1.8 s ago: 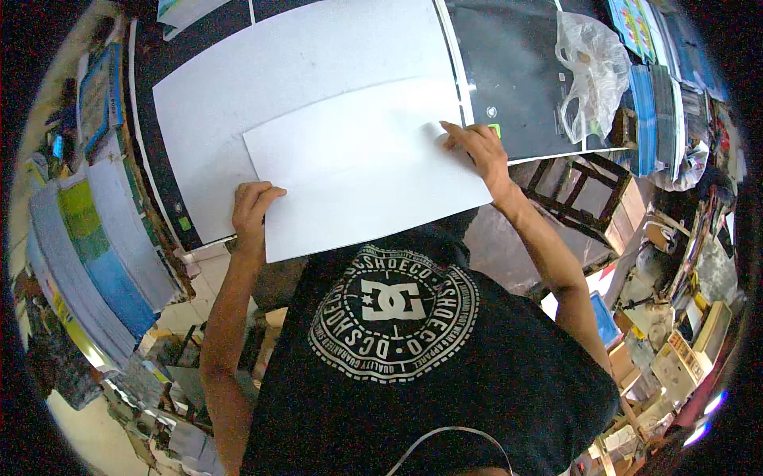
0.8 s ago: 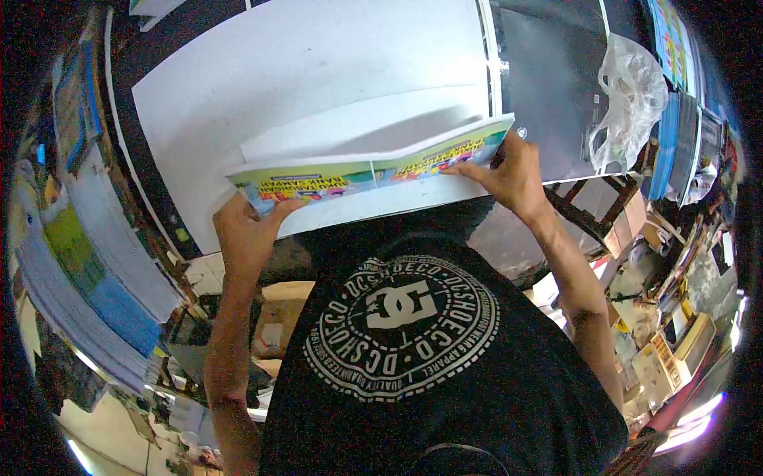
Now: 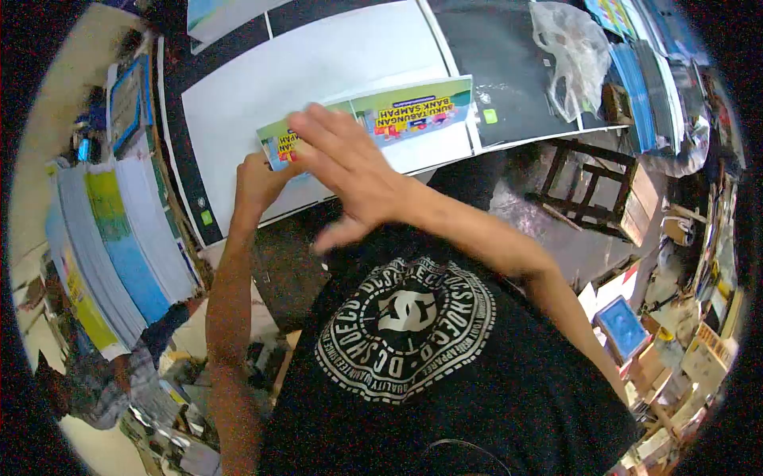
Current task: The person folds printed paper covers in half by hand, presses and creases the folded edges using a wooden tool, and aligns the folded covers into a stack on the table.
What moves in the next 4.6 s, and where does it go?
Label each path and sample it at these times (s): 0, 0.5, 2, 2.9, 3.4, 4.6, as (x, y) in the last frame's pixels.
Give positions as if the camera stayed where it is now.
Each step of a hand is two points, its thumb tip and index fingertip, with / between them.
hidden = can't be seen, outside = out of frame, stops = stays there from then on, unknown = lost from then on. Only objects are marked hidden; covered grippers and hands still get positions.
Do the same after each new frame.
bundle of printed paper covers: (367, 123) (360, 112) (339, 137) (314, 143) (320, 137) (362, 120)
left hand: (306, 162)/(287, 157) (301, 166)/(284, 161) (195, 115)/(167, 108) (308, 123)/(272, 104) (313, 123)/(274, 105) (344, 102)/(337, 88)
right hand: (313, 252)/(285, 142) (293, 176)/(285, 72) (312, 131)/(316, 84) (321, 132)/(306, 98) (327, 129)/(309, 91) (364, 99)/(359, 69)

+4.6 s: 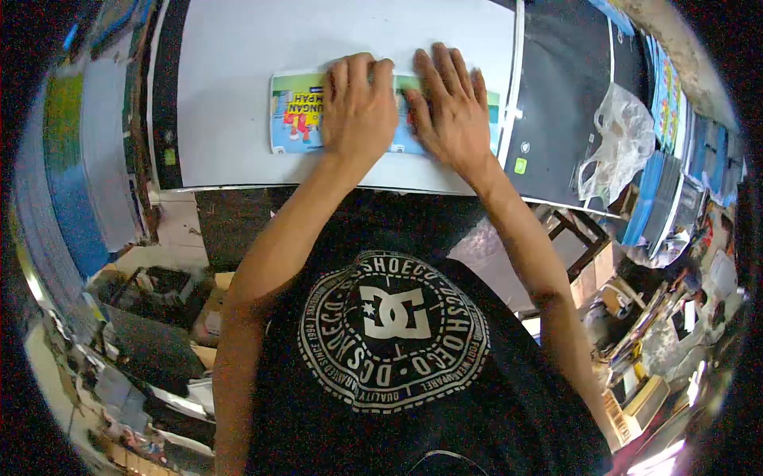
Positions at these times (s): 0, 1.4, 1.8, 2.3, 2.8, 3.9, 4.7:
bundle of printed paper covers: (397, 114) (446, 120) (440, 123) (442, 122) (443, 121) (395, 108) (399, 107)
left hand: (386, 84)/(387, 64) (441, 113)/(426, 77) (441, 116)/(427, 79) (438, 116)/(424, 79) (431, 108)/(416, 70) (378, 77)/(378, 56) (383, 74)/(383, 53)
right hand: (412, 93)/(424, 55) (420, 189)/(473, 91) (471, 256)/(515, 135) (413, 228)/(490, 114) (421, 196)/(476, 87) (305, 153)/(329, 64) (406, 289)/(489, 109)

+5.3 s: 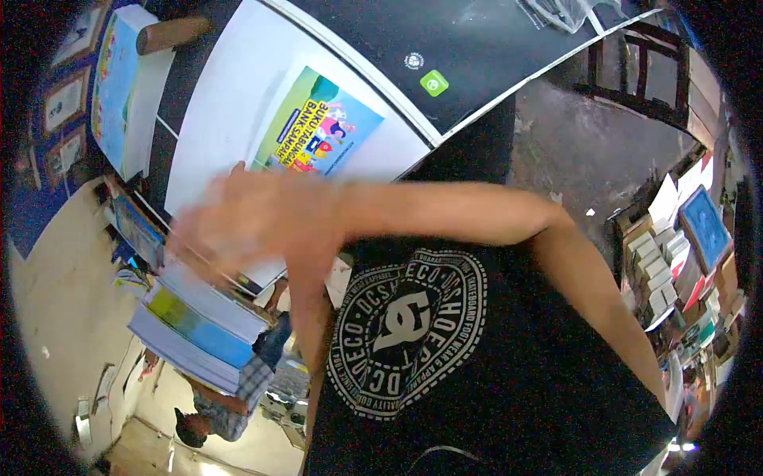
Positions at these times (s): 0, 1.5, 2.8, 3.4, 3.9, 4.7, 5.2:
bundle of printed paper covers: (298, 161) (289, 147) (291, 155) (284, 178) (275, 187) stops
cylindrical wooden tool: (173, 35) (288, 290) (386, 159) (347, 263) (318, 178) (268, 290) (266, 299)
left hand: (246, 175)/(237, 171) (262, 151)/(241, 147) (265, 149)/(248, 142) (263, 155)/(237, 152) (265, 193)/(226, 163) (272, 199)/(246, 161) (270, 194)/(253, 167)
right hand: (296, 334)/(187, 280) (292, 334)/(248, 308) (371, 188)/(367, 155) (450, 422)/(369, 336) (296, 192)/(313, 172) (269, 337)/(272, 296) (258, 307)/(263, 273)

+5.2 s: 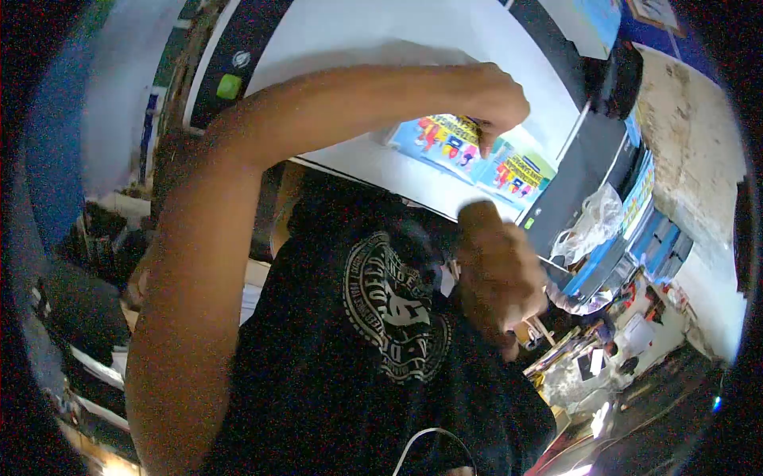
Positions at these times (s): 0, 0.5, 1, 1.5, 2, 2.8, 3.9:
bundle of printed paper covers: (479, 157) (476, 156) (484, 159) (483, 155) (507, 184) (504, 154) (555, 141)
cylindrical wooden tool: (491, 248) (449, 199) (424, 194) (464, 216) (564, 264) (582, 263) (582, 263)
left hand: (477, 150)/(488, 120) (475, 148)/(491, 127) (480, 154)/(487, 132) (475, 160)/(474, 128) (500, 179)/(512, 146) (464, 169)/(509, 145) (579, 127)/(550, 96)
right hand: (477, 244)/(457, 201) (453, 255)/(433, 208) (439, 254)/(420, 207) (490, 262)/(460, 218) (585, 276)/(577, 260) (532, 263)/(591, 262) (539, 192)/(507, 177)

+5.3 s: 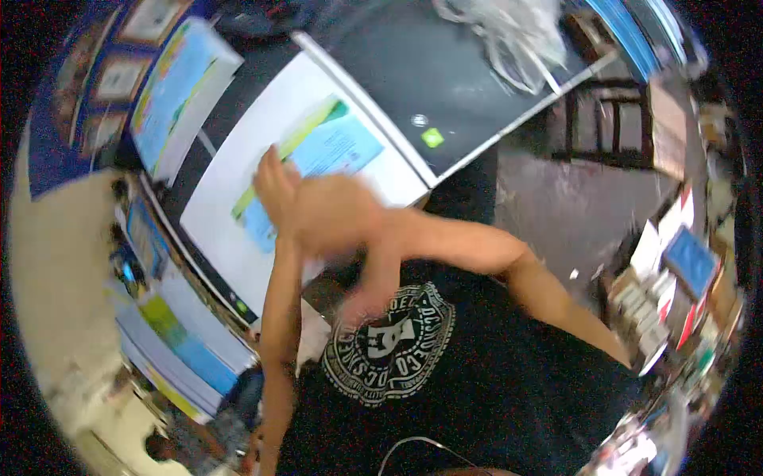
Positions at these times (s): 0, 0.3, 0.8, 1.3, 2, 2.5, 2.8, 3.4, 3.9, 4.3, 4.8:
bundle of printed paper covers: (310, 167) (319, 161) (317, 168) (315, 170) (323, 164) (324, 162) (319, 167) (319, 161) (316, 163) (301, 174) (301, 181)
cylindrical wooden tool: (340, 238) (317, 207) (356, 215) (393, 195) (384, 190) (383, 182) (404, 171) (397, 187) (412, 105) (368, 152) (296, 254)
left hand: (293, 164)/(276, 147) (296, 164)/(277, 145) (300, 159)/(280, 142) (303, 160)/(280, 145) (314, 153)/(286, 139) (314, 148)/(291, 140) (309, 149)/(283, 141) (310, 153)/(283, 144) (315, 151)/(292, 136) (314, 160)/(282, 140) (291, 183)/(276, 164)
right hand: (343, 315)/(319, 256) (306, 240)/(316, 207) (411, 339)/(384, 273) (384, 238)/(390, 207) (373, 239)/(382, 209) (416, 267)/(405, 222) (397, 213)/(399, 183) (381, 193)/(383, 168) (410, 74)/(399, 106) (357, 141)/(360, 155) (274, 258)/(282, 243)

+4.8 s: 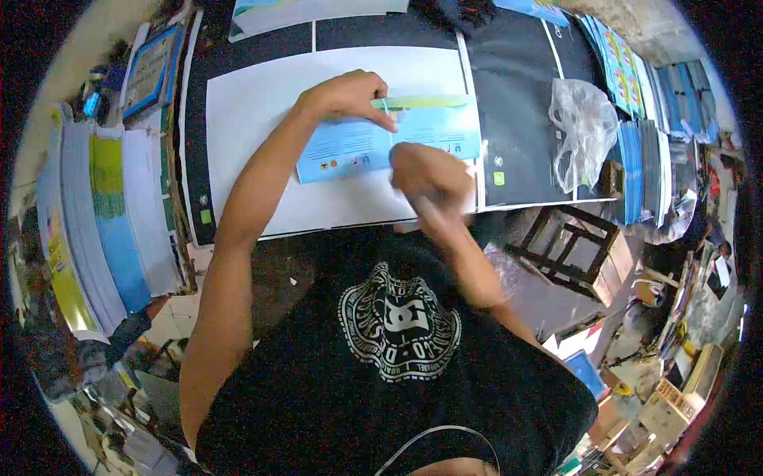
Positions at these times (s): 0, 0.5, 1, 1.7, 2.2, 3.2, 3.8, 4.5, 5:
bundle of printed paper covers: (391, 137) (389, 137) (394, 130) (388, 135) (393, 129) (393, 123) (399, 119) (399, 120) (409, 117)
cylindrical wooden tool: (423, 190) (365, 179) (310, 174) (413, 176) (427, 155) (432, 142) (450, 147) (522, 157) (577, 173)
left hand: (389, 132)/(374, 107) (386, 135)/(376, 103) (380, 126)/(378, 104) (378, 128)/(382, 107) (382, 128)/(380, 102) (387, 151)/(400, 93) (393, 150)/(404, 94) (394, 151)/(402, 98) (421, 147)/(430, 99)
right hand: (402, 179)/(403, 172) (344, 182)/(358, 175) (298, 178)/(306, 176) (376, 178)/(393, 177) (428, 137)/(442, 127) (452, 117)/(422, 137) (454, 131)/(436, 144) (534, 152)/(495, 142) (605, 183)/(565, 162)

